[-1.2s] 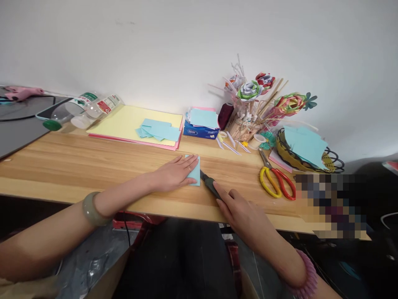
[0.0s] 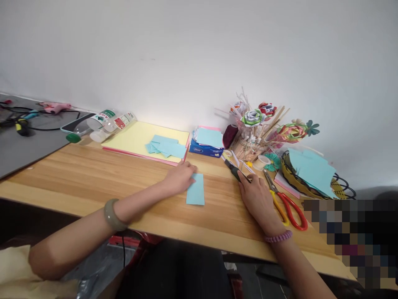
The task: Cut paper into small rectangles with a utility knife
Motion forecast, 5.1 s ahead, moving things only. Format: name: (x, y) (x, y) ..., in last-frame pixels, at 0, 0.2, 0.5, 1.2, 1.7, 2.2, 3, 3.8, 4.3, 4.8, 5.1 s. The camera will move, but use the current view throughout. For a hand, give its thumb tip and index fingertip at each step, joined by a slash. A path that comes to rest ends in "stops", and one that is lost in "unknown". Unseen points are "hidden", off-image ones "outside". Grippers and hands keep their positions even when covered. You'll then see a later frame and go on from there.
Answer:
dark green utility knife: (240, 177) (240, 176) (246, 183) stops
light blue paper piece: (195, 189) (197, 190) (177, 148) (163, 143) stops
light blue paper piece: (210, 138) (210, 138) (210, 138) (207, 137) (200, 201) (207, 210) stops
left hand: (193, 180)/(197, 174) (191, 180)/(190, 178) (174, 144)/(167, 140) (175, 155)/(178, 148) (191, 206)/(195, 211) (189, 209)/(186, 216) (193, 207)/(194, 209) (186, 218)/(190, 209) (187, 216)/(192, 209) (185, 215)/(193, 211) (186, 216)/(192, 213)
right hand: (241, 182)/(239, 172) (239, 178)/(239, 165) (225, 160)/(224, 154) (215, 144)/(216, 141) (216, 222)/(208, 217) (223, 214)/(227, 201) (226, 217)/(221, 215) (224, 225)/(219, 212) unknown

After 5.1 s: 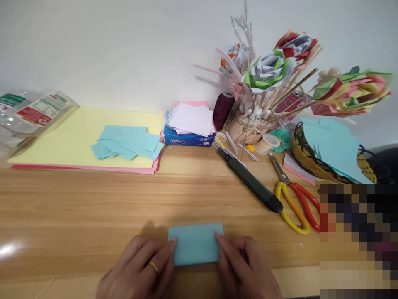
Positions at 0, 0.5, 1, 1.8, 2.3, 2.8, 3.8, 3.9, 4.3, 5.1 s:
dark green utility knife: (248, 178) (248, 178) (248, 178) (248, 178) (248, 178) (242, 175) (231, 244) (231, 245) (231, 240) (227, 239)
light blue paper piece: (196, 243) (196, 247) (200, 245) (195, 249) (192, 251) (175, 210) (175, 202) (174, 202) (174, 203) (178, 201)
left hand: (164, 259)/(176, 246) (189, 263)/(203, 259) (187, 275)/(200, 260) (146, 278)/(173, 265) (138, 286)/(168, 276) (166, 230)/(179, 203) (172, 218)/(179, 200) (170, 214)/(178, 194) (168, 212)/(175, 192) (184, 208)/(183, 180)
right hand: (222, 252)/(214, 232) (226, 253)/(215, 235) outside/(204, 266) (215, 291)/(192, 266) (266, 265)/(238, 235) (239, 187)/(242, 173) (251, 274)/(228, 245) (251, 275)/(228, 246) (252, 272)/(228, 241) (245, 269)/(223, 237)

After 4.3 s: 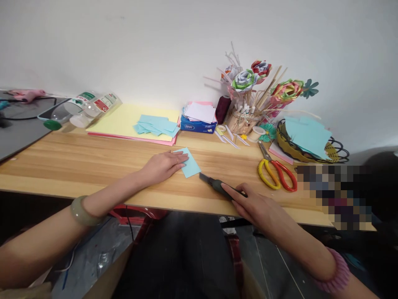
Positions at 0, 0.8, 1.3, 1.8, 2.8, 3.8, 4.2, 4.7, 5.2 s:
dark green utility knife: (225, 189) (222, 189) (222, 186) (220, 181) (218, 186) (216, 173) (216, 169) (235, 149) (229, 142)
light blue paper piece: (187, 163) (189, 164) (189, 164) (190, 165) (193, 165) (194, 166) (194, 166) (195, 166) (174, 129)
left hand: (184, 165)/(188, 158) (194, 166)/(193, 152) (194, 166)/(193, 151) unknown
right hand: (237, 202)/(222, 185) (232, 200)/(219, 184) (232, 199)/(219, 182) (227, 189)/(215, 175) (223, 195)/(214, 179) (220, 180)/(212, 165) (218, 174)/(212, 160) (235, 153)/(230, 143) (219, 136)/(218, 127)

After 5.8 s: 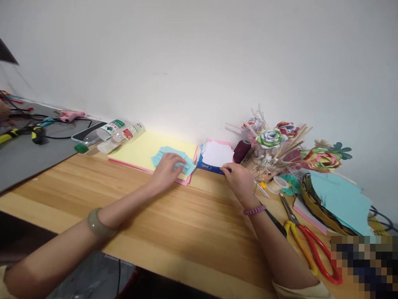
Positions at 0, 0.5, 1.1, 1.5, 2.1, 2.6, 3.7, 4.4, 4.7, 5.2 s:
white paper piece: (218, 154) (210, 223) (221, 249) (221, 247) (220, 247) (220, 246) (219, 246) (219, 245) (219, 247) (224, 251)
left hand: (182, 166)/(186, 166) (207, 241)/(212, 229) (200, 251)/(204, 249) (198, 238)/(196, 238) (199, 242)/(201, 244) (199, 241)/(201, 240) (193, 248)/(198, 247) (198, 241)/(200, 243) (197, 238)/(199, 241) (204, 247)/(220, 249)
right hand: (221, 168)/(224, 161) (231, 246)/(219, 239) (239, 263)/(237, 244) (240, 258)/(235, 252) (237, 263)/(232, 254) (239, 262)/(233, 253) (239, 261)/(233, 245) (239, 261)/(232, 245) (237, 260)/(232, 243) (244, 293)/(226, 264)

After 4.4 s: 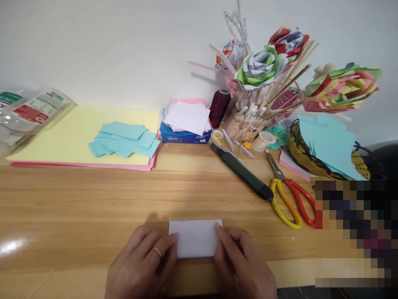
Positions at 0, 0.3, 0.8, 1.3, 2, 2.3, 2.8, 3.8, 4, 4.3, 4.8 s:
dark green utility knife: (241, 171) (241, 171) (241, 171) (241, 171) (241, 171) (239, 171) (232, 250) (215, 278) (215, 277) (217, 276) (217, 267)
white paper piece: (195, 238) (196, 238) (201, 240) (196, 244) (174, 241) (173, 236) (171, 215) (173, 212) (174, 209) stops
left hand: (169, 240)/(174, 238) (169, 235)/(174, 234) (181, 240)/(200, 237) (163, 284)/(190, 265) (130, 274)/(156, 261) (142, 249)/(167, 241) (168, 251)/(171, 214) (177, 221)/(182, 199) (178, 221)/(185, 192) stops
right hand: (223, 242)/(215, 224) (221, 242)/(214, 224) (229, 282)/(207, 255) (241, 289)/(214, 260) (262, 256)/(241, 232) (237, 180)/(242, 166) (252, 288)/(235, 243) outside/(215, 278) outside/(215, 275) outside/(218, 275) outside/(215, 263)

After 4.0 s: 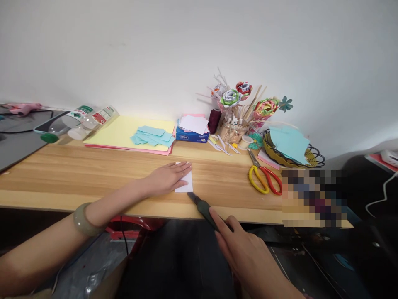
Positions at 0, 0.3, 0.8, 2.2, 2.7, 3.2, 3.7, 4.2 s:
dark green utility knife: (211, 218) (212, 216) (212, 212) (207, 184) (208, 170) (227, 158) hidden hidden
white paper piece: (185, 178) (185, 178) (185, 177) hidden (186, 177) (189, 177) (155, 136) (156, 136)
right hand: (221, 233)/(211, 210) (222, 230)/(213, 209) (220, 225)/(211, 204) (208, 194)/(204, 177) (211, 178)/(208, 164) (226, 162)/(226, 150) (204, 138)/(203, 130) (202, 132)/(206, 127)

